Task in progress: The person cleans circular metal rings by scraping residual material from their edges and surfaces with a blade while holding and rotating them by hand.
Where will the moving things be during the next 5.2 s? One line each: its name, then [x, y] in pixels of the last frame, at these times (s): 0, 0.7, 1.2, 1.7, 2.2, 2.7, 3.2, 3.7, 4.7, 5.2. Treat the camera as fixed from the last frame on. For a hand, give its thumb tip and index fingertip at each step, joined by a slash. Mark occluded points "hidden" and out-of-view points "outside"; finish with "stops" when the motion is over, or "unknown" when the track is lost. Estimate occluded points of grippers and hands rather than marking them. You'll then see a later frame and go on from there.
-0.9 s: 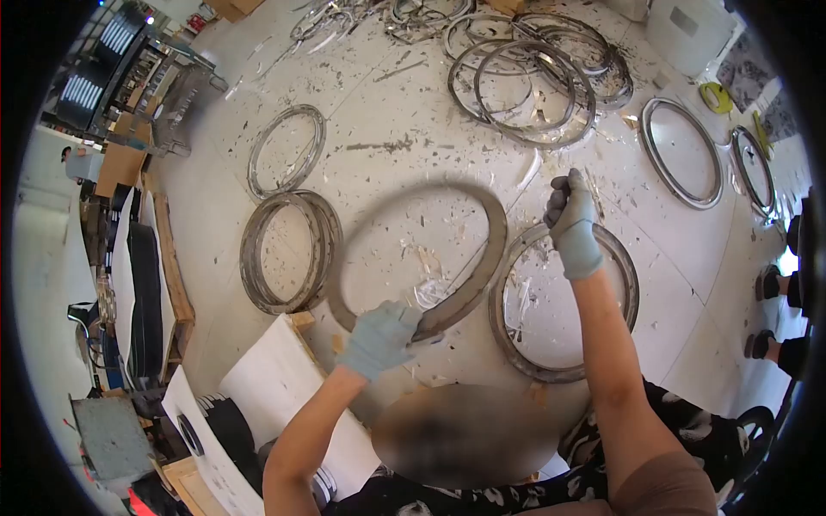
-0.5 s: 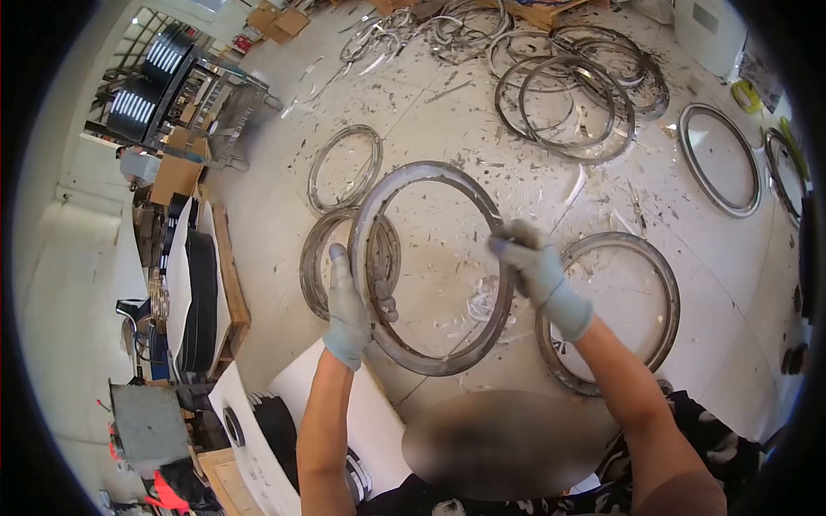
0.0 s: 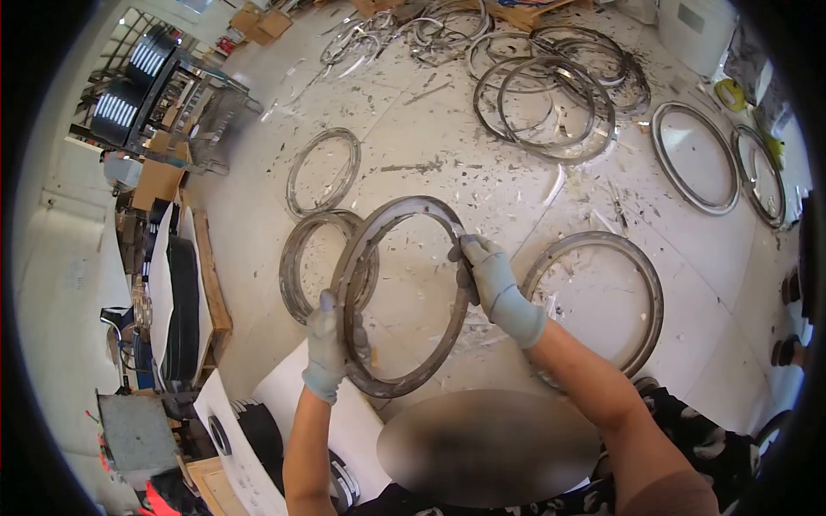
large grey metal ring: [403, 297] [377, 311] [393, 290] [420, 272] [423, 281] [414, 291] [404, 295] [418, 284] [434, 299] [403, 270]
small scraping blade: [461, 240] [450, 344] [461, 237] hidden hidden hidden [479, 241] [496, 259] [512, 273] [516, 259]
left hand: [325, 293]/[356, 313] [300, 308]/[322, 324] [326, 277]/[345, 297] [352, 271]/[363, 291] [348, 286]/[360, 299] [330, 300]/[337, 296] [324, 297]/[340, 310] [347, 277]/[362, 297] [355, 297]/[370, 313] [331, 256]/[347, 273]
right hand: [461, 236]/[452, 258] [447, 344]/[450, 346] [470, 249]/[470, 243] [486, 268]/[487, 267] [486, 264]/[486, 259] [497, 261]/[496, 257] [486, 245]/[489, 244] [503, 272]/[503, 267] [522, 284]/[521, 279] [516, 269]/[519, 269]

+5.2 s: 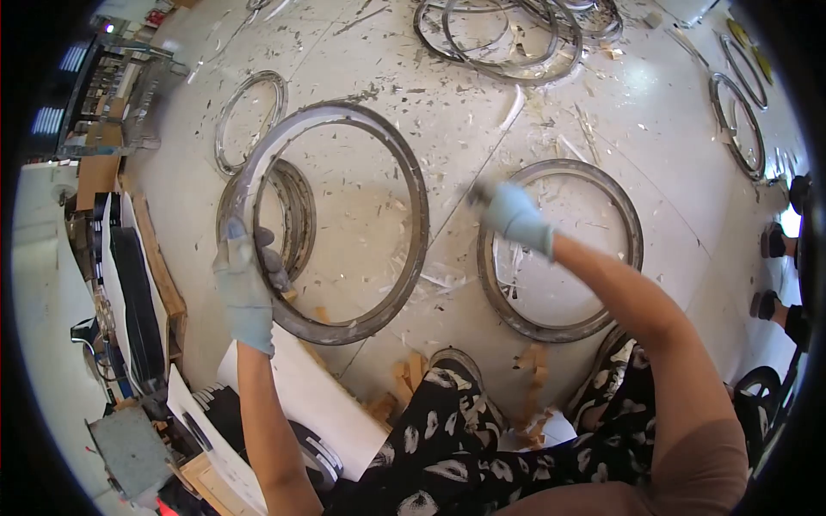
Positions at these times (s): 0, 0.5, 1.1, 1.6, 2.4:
large grey metal ring: [328, 222] [352, 216] [351, 229] [353, 233] [351, 240]
small scraping blade: [472, 192] [409, 294] [402, 303] [390, 321] [346, 352]
left hand: [234, 221]/[262, 236] [271, 238]/[295, 250] [285, 271]/[303, 269] [289, 278]/[302, 272] [280, 308]/[297, 293]
right hand: [474, 205]/[476, 204] [407, 296]/[410, 298] [396, 316]/[395, 311] [398, 310]/[400, 307] [360, 352]/[359, 351]

